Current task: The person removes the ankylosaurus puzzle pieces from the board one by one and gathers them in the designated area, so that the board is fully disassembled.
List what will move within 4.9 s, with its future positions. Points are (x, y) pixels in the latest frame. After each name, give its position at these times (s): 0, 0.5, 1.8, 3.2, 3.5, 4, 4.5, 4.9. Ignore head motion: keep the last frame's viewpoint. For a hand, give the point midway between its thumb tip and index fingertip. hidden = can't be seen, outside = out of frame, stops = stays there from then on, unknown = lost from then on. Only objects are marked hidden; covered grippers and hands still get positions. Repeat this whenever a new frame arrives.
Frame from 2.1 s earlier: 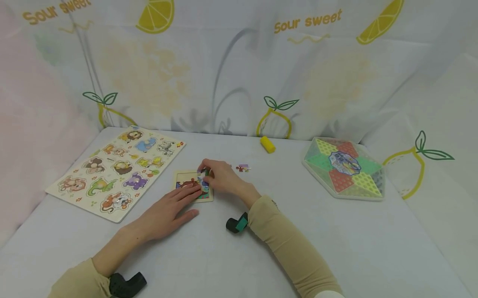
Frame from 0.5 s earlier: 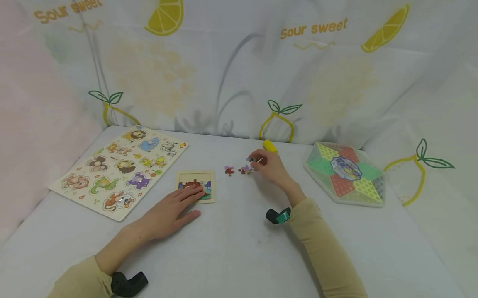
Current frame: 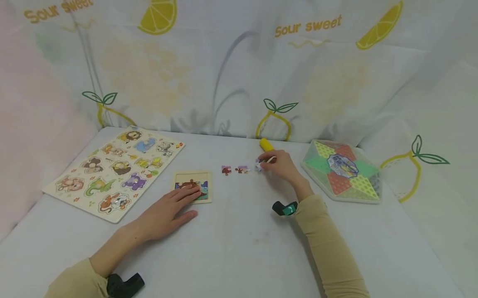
right hand: (256, 162) (256, 165) (255, 167) (255, 168) (255, 168) (255, 167) (207, 173) (180, 181)

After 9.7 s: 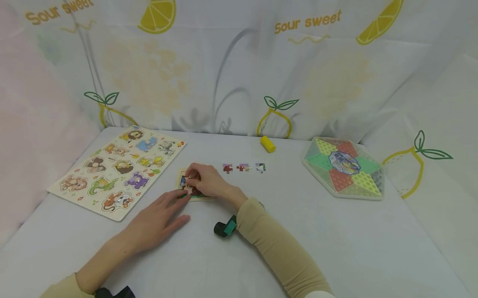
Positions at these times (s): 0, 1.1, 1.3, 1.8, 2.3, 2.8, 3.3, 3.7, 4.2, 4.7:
blue and brown puzzle piece: (184, 180) (214, 173) (227, 170) (229, 177) stops
right hand: (181, 180) (211, 172) (224, 170) (227, 177) stops

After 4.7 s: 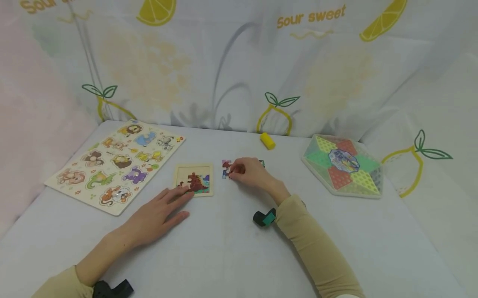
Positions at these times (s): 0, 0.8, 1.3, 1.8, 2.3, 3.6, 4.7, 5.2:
right hand: (226, 175) (226, 175) (226, 172) (193, 174) (188, 178) (189, 177) (191, 172) (190, 173)

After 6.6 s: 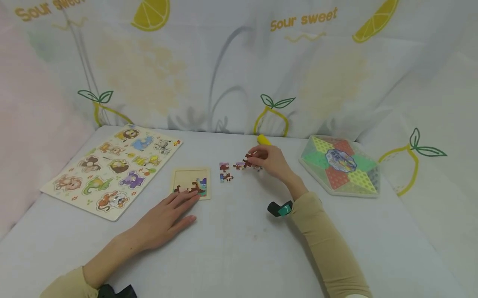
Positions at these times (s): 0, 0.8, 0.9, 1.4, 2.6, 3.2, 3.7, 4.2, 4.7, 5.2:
dark brown puzzle piece: (249, 161) (245, 173) (245, 175) stops
right hand: (244, 157) (241, 168) (240, 170) (239, 175) (242, 179) (240, 178) (241, 178) (241, 179) (217, 171) (194, 184)

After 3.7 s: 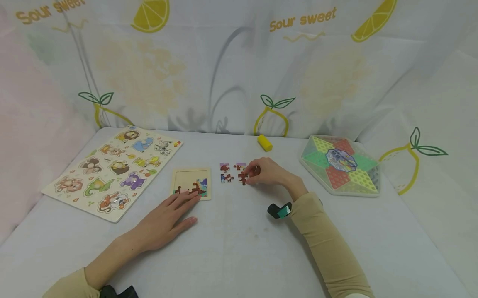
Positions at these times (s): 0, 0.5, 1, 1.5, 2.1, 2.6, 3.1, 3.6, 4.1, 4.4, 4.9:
right hand: (242, 179) (242, 179) (217, 171) (195, 184) (194, 186) (194, 186) (194, 185) stops

